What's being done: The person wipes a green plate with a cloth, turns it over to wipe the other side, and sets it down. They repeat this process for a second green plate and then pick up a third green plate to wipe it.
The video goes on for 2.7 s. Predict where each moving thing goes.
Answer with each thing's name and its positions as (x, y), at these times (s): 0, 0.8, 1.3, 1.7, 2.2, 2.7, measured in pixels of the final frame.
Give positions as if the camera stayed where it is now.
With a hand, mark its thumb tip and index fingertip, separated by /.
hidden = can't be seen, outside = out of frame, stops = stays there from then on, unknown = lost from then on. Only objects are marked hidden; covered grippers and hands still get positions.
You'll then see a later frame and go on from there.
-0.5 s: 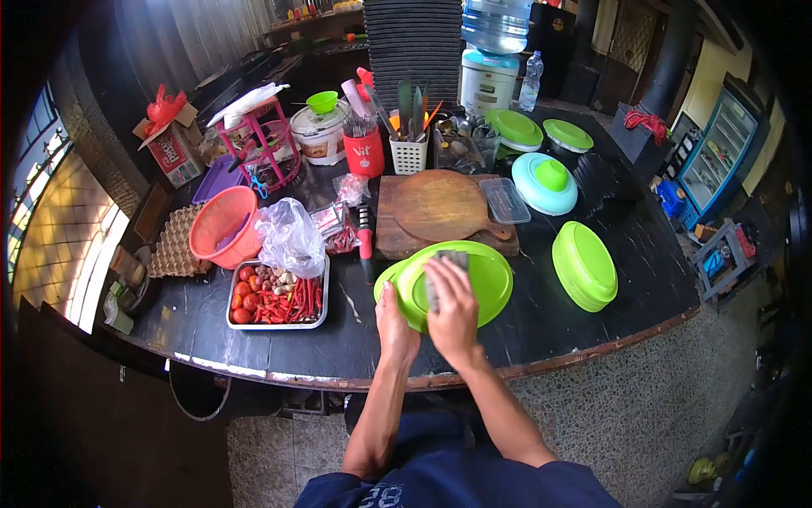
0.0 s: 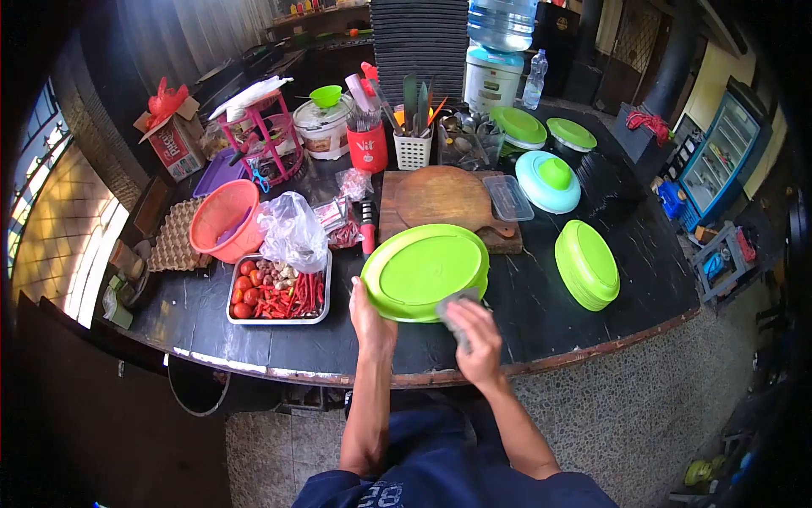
green oval plastic plate: (426, 272) (452, 290) (437, 265) (442, 265) (457, 290) (462, 284)
gray cloth: (457, 314) (420, 300) (457, 304) (506, 262) (443, 274) (468, 308)
left hand: (354, 277)/(376, 265) (388, 280)/(408, 276) (365, 283)/(386, 269) (368, 276)/(388, 266) (403, 279)/(419, 273) (395, 277)/(413, 270)
right hand: (464, 325)/(453, 308) (418, 320)/(403, 301) (447, 323)/(441, 310) (510, 271)/(506, 249) (442, 295)/(429, 271) (465, 332)/(457, 318)

